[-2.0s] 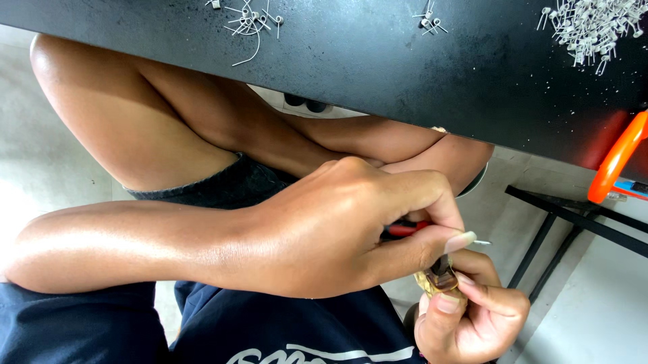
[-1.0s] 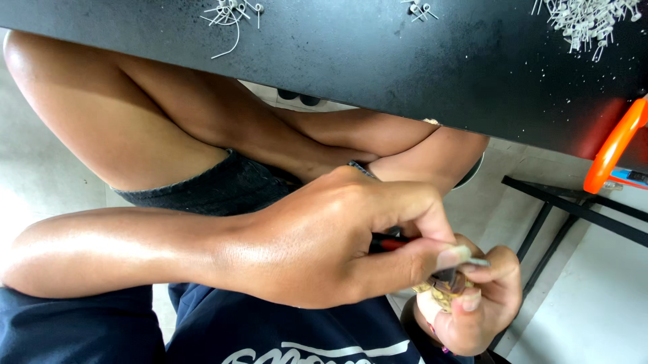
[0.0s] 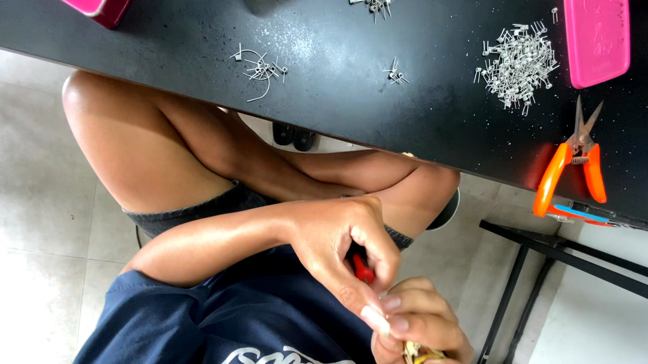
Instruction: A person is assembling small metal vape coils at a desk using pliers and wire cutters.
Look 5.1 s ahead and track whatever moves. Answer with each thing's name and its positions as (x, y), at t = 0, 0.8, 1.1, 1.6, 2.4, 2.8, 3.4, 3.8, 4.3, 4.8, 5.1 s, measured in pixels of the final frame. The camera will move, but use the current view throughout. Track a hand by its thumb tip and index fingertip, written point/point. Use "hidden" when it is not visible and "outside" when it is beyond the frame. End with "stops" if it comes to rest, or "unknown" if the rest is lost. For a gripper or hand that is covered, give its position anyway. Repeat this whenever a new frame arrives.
pliers with yellowish wrapped handles: (417, 353) (429, 333) (433, 331) (428, 308) (348, 254) stops
red and black screwdriver: (362, 269) (376, 258) (376, 261) (375, 244) (393, 119) (350, 196) (346, 213) (349, 215) stops
small metal vape coil: hidden (399, 299) (396, 301) hidden hidden (390, 119) (390, 119) (388, 123) (445, 167) (448, 194) (445, 136)
left hand: (379, 323)/(369, 295) (383, 286)/(401, 285) (380, 285)/(406, 288) (385, 267)/(406, 266) (394, 136)/(368, 123) (370, 197)/(392, 187) (362, 224)/(373, 218) stops
right hand: (389, 325)/(408, 334) (411, 327)/(443, 333) (408, 323)/(438, 317) (408, 298)/(435, 290) (344, 244)/(348, 233) (381, 225)/(377, 212) (410, 124)/(395, 105) (400, 118)/(386, 105) (454, 165)/(457, 152) (462, 195)/(462, 188) (457, 128)/(456, 123)

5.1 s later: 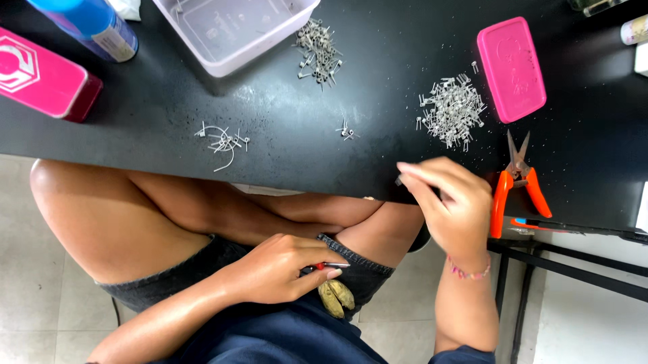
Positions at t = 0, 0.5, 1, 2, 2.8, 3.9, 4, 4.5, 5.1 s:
red and black screwdriver: (322, 266) (318, 260) (315, 226) hidden (316, 234) (331, 253) (331, 252) (325, 251) (368, 227)
orange-handled wire cutters: (517, 179) (517, 179) (517, 179) (517, 179) (517, 179) (517, 179) (517, 179) (522, 179) (473, 242)
small metal vape coil: (399, 181) (389, 167) (389, 167) (389, 167) (391, 166) (363, 272) (363, 272) (367, 254) (391, 230)
left hand: (336, 274)/(345, 265) (333, 264)/(341, 259) (323, 230)/(329, 223) (319, 230)/(316, 226) (322, 237)/(323, 234) (356, 261)/(364, 262) (356, 259)/(364, 265) (358, 239)/(365, 250) (403, 219)/(409, 227)
right hand: (406, 176)/(404, 172) (422, 166)/(416, 155) (422, 187)/(419, 175) (408, 177)/(405, 168) (398, 168)/(394, 157) (359, 281)/(380, 268) (359, 282)/(380, 270) (522, 194)/(547, 180) (482, 259)/(509, 223)

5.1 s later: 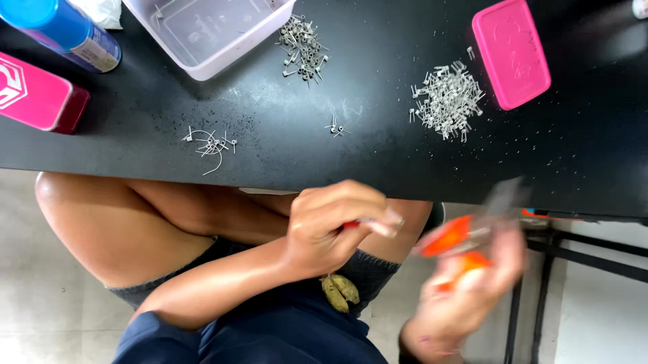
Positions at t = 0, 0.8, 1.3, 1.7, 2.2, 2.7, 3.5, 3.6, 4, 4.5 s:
red and black screwdriver: (351, 224) (366, 201) (371, 194) (373, 191) (375, 193) (381, 190) (372, 173) (369, 176) (328, 206) (318, 257)
orange-handled wire cutters: (472, 235) (396, 236) (399, 233) (400, 231) (396, 235) (405, 234) (516, 171) stops
small metal vape coil: (376, 226) (410, 190) (415, 190) (417, 187) (419, 187) (426, 188) (389, 168) (385, 166) (370, 159) (370, 159)
left hand: (388, 215)/(392, 224) (389, 180)/(401, 192) (384, 173)/(408, 184) (393, 173)/(410, 183) (387, 173)/(410, 184) (395, 171)/(416, 182) (345, 168)/(359, 174) (342, 166)/(356, 173) (343, 187)/(366, 165) (339, 255)/(352, 249)
right hand: (474, 253)/(503, 215) (397, 264)/(416, 221) (405, 257)/(421, 211) (413, 255)/(429, 209) (409, 260)/(424, 214) (415, 255)/(433, 209) (499, 171)/(551, 150) (499, 168)/(549, 143) (496, 175)/(506, 158) (384, 173)/(377, 164)

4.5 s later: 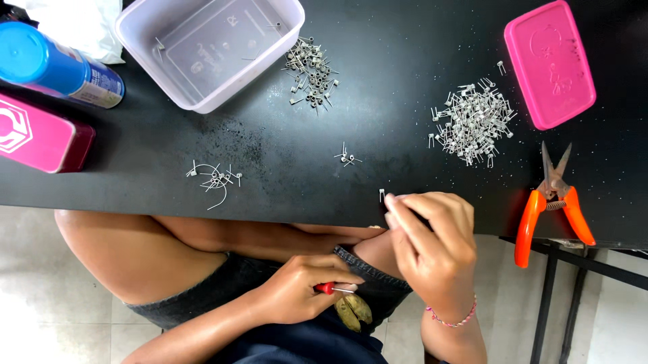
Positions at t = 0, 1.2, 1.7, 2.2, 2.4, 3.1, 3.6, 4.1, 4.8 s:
pliers with yellowish wrapped handles: (351, 308) (351, 308) (351, 308) (351, 308) (351, 308) (351, 308) (351, 308) (345, 315) (402, 316)
red and black screwdriver: (327, 288) (311, 279) (310, 284) (300, 292) (291, 291) (317, 344) (310, 336) (334, 290) (329, 288)
small metal vape coil: (344, 159) (344, 159) (345, 167) (345, 177) (367, 195) (380, 319) (362, 330) (364, 283) (366, 278)
left hand: (348, 286)/(362, 280) (326, 280)/(338, 272) (322, 284)/(338, 276) (317, 286)/(333, 282) (315, 285)/(332, 281) (327, 349)/(335, 336) (340, 340)/(343, 332) (350, 293)/(356, 303) (352, 288)/(351, 289)
right hand: (397, 208)/(390, 198) (422, 147)/(412, 138) (336, 163)/(336, 164) (346, 174)/(346, 177) (359, 214)/(360, 215) (375, 331)/(386, 325) (369, 340)/(377, 343) (331, 291)/(337, 273) (403, 342)/(400, 303)

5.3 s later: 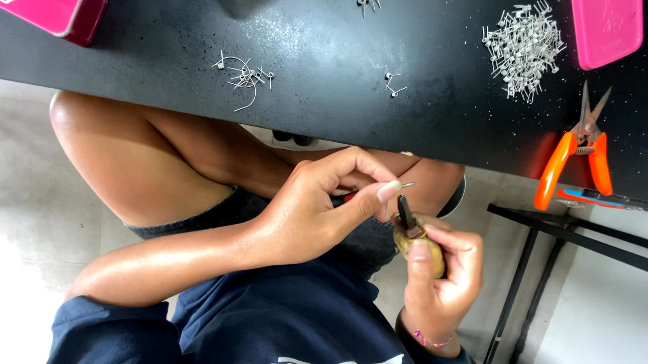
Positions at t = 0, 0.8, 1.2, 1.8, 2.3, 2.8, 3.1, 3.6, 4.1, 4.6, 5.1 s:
red and black screwdriver: (352, 196) (366, 188) (342, 196) (357, 201) (358, 201) (367, 187) (368, 192) (356, 188) (359, 204) (369, 211) (359, 207)
small metal vape coil: (403, 186) (395, 183) (390, 188) (396, 197) (400, 200) (398, 185) (402, 190) (393, 187) (396, 201) (409, 211) (407, 204)
left hand: (392, 188)/(391, 194) (364, 183)/(389, 170) (376, 194)/(377, 199) (376, 201)/(387, 201) (379, 200)/(394, 200) (365, 176)/(396, 172) (374, 182)/(390, 177) (374, 187)/(384, 178) (372, 194)/(393, 196) (386, 211)/(399, 197) (386, 206)/(391, 194)
right hand: (422, 244)/(431, 237) (400, 243)/(415, 238) (415, 247)/(422, 237) (413, 253)/(422, 245) (403, 255)/(427, 251) (403, 250)/(423, 252) (404, 255)/(426, 254) (403, 253)/(426, 256) (404, 252)/(427, 250) (413, 262)/(435, 256) (414, 254)/(436, 249)

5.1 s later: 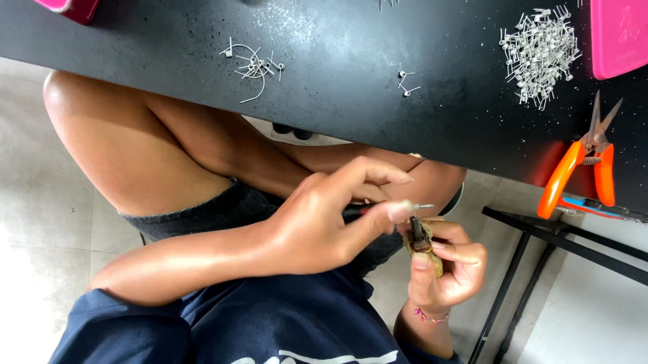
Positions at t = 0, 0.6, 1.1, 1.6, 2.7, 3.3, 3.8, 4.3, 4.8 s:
red and black screwdriver: (369, 208) (380, 207) (391, 206) (373, 197) (390, 204) (373, 202) (386, 202) stops
left hand: (397, 208)/(401, 196) (387, 213)/(414, 204) (405, 215)/(413, 201) (402, 200)/(400, 208) (403, 208)/(417, 194) (406, 201)/(417, 196) (404, 201)/(421, 202) (417, 206)/(414, 202) (408, 207)/(412, 209)
right hand: (420, 258)/(441, 253) (417, 259)/(440, 255) (421, 259)/(442, 255) (421, 253)/(441, 250) (421, 257)/(441, 254) (421, 254)/(442, 252) (421, 255)/(442, 255) (426, 264)/(443, 265) (428, 266)/(446, 265)

